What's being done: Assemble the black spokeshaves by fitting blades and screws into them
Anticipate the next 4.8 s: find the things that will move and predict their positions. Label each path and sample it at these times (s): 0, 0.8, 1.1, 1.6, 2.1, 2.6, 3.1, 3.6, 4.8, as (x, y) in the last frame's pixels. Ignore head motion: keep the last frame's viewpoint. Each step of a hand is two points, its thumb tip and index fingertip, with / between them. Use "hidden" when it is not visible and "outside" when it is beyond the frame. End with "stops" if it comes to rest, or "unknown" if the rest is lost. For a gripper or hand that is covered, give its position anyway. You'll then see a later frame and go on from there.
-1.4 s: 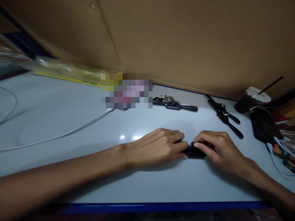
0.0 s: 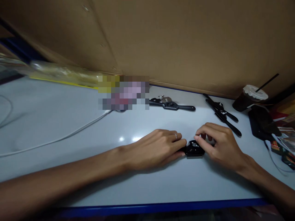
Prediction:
right hand: (196, 136)/(196, 141) (194, 147)/(194, 154) (195, 142)/(199, 150) (195, 143)/(199, 153) (196, 133)/(190, 133) (194, 134)/(187, 138) (199, 136)/(193, 144) (199, 137)/(194, 145) (199, 134)/(199, 144)

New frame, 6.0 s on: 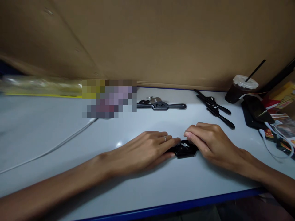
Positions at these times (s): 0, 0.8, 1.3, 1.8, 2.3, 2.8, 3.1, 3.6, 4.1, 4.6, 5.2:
left hand: (174, 152)/(177, 147) (174, 151)/(174, 148) (174, 150)/(172, 150) (174, 152)/(176, 147) (174, 151)/(173, 149) (174, 151)/(174, 148) (174, 151)/(173, 149) (174, 150)/(169, 154) (175, 151)/(169, 152) (164, 136)/(177, 139) (163, 136)/(179, 137)
right hand: (187, 133)/(188, 143) (183, 144)/(183, 151) (182, 145)/(182, 152) (199, 135)/(197, 141) (199, 147)/(191, 149) (201, 146)/(195, 151) (202, 146)/(196, 151) (202, 146)/(197, 151) (201, 146)/(195, 150) (187, 144)/(184, 144) (183, 146)/(189, 148)

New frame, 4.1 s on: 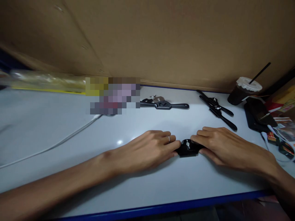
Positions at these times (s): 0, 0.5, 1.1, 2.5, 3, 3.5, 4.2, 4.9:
black spokeshave: (188, 149) (186, 148) (185, 149) (181, 148) (181, 148) (181, 148) (181, 147) (179, 150)
silver thumb screw: (188, 144) (189, 144) (187, 144) (179, 144) stops
left hand: (178, 150)/(172, 152) (167, 136)/(180, 139) (166, 135)/(181, 137) (178, 155)/(167, 149) (178, 154)/(167, 151) (178, 153)/(166, 150) (171, 141)/(164, 149) (172, 140)/(166, 148)
right hand: (204, 147)/(198, 151) (190, 144)/(186, 144) (186, 146)/(191, 148) (191, 151)/(191, 151) (192, 151)/(192, 151) (192, 151)/(193, 151) (194, 151)/(195, 151) (181, 147)/(180, 144)

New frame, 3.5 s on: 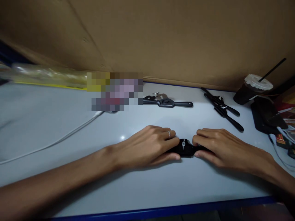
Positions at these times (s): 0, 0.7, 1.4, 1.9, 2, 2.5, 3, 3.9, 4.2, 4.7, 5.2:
black spokeshave: (185, 149) (185, 148) (183, 151) (183, 152) (183, 152) (185, 144) (190, 145) (212, 113) stops
silver thumb screw: (183, 144) (185, 144) (186, 145) (185, 147) (185, 147) (185, 140) (192, 140) (215, 110) hidden hidden hidden
black spokeshave: (166, 103) (166, 103) (166, 103) (166, 103) (166, 103) (166, 103) (166, 103) (175, 113) (184, 134) (182, 143) (176, 150)
slotted steel blade: (163, 96) (163, 96) (163, 96) (163, 96) (163, 96) (163, 96) (163, 96) (163, 96) (164, 96) (180, 120) (186, 133)
silver thumb screw: (156, 94) (156, 94) (156, 94) (156, 94) (156, 94) (156, 94) (156, 94) (156, 94) (157, 93) (196, 115) (196, 115)
left hand: (182, 154)/(169, 150) (175, 142)/(167, 149) (175, 140)/(169, 147) (171, 139)/(168, 148) (170, 138)/(168, 148) (170, 136)/(167, 144) (167, 120)/(174, 119) (170, 122)/(174, 119) (164, 109)/(166, 93) (174, 128)/(183, 116) (176, 132)/(181, 122)
right hand: (196, 152)/(197, 152) (199, 153)/(200, 152) (186, 148)/(184, 144) (185, 146)/(191, 150) (186, 146)/(191, 151) (199, 148)/(193, 141) (188, 150)/(189, 141) (212, 114)/(210, 109) (195, 136)/(189, 130) (191, 145)/(187, 139) (195, 133)/(189, 126)

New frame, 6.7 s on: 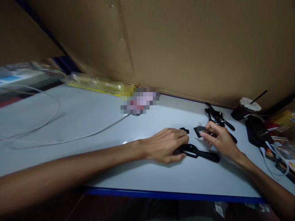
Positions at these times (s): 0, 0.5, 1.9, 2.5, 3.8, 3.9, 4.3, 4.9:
slotted steel blade: (200, 131) (193, 144) (192, 150) (191, 150) (190, 151) (190, 151) (190, 151) (194, 146)
black blade cap: (185, 130) (185, 130) (185, 130) (185, 130) (190, 145) (190, 147) (189, 147) (190, 149)
silver thumb screw: (200, 124) (200, 124) (200, 124) (200, 124) (200, 124) (200, 124) (200, 124) (203, 132)
left hand: (183, 153)/(183, 148) (183, 153)/(181, 147) (189, 154)/(180, 148) (188, 155)/(181, 149) (181, 128)/(175, 138) (181, 130)/(176, 139) (181, 132)/(176, 141) (184, 155)/(176, 148)
right hand: (200, 133)/(208, 135) (195, 141)/(200, 146) (195, 145)/(199, 150) (194, 144)/(198, 149) (193, 142)/(195, 148) (191, 144)/(193, 151) (207, 122)/(204, 123) (205, 131)/(204, 135)

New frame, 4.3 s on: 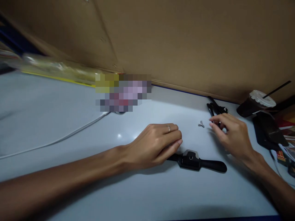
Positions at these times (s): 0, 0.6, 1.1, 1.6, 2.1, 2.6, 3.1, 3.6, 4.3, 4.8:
silver thumb screw: (201, 124) (205, 133) (200, 137) (191, 152) (189, 152) (191, 151) (190, 153) (193, 152) (194, 154) (191, 152)
left hand: (179, 138)/(171, 150) (182, 168)/(172, 158) (186, 164)/(173, 157) (186, 165)/(176, 155) (186, 166)/(176, 155) stops
right hand: (212, 122)/(208, 122) (209, 132)/(207, 137) (203, 137)/(199, 140) (192, 153)/(193, 160) (191, 154)/(191, 161) (192, 154)/(190, 159) (193, 155)/(192, 162) (194, 149)/(199, 157) (196, 145)/(203, 160) (193, 149)/(193, 158)

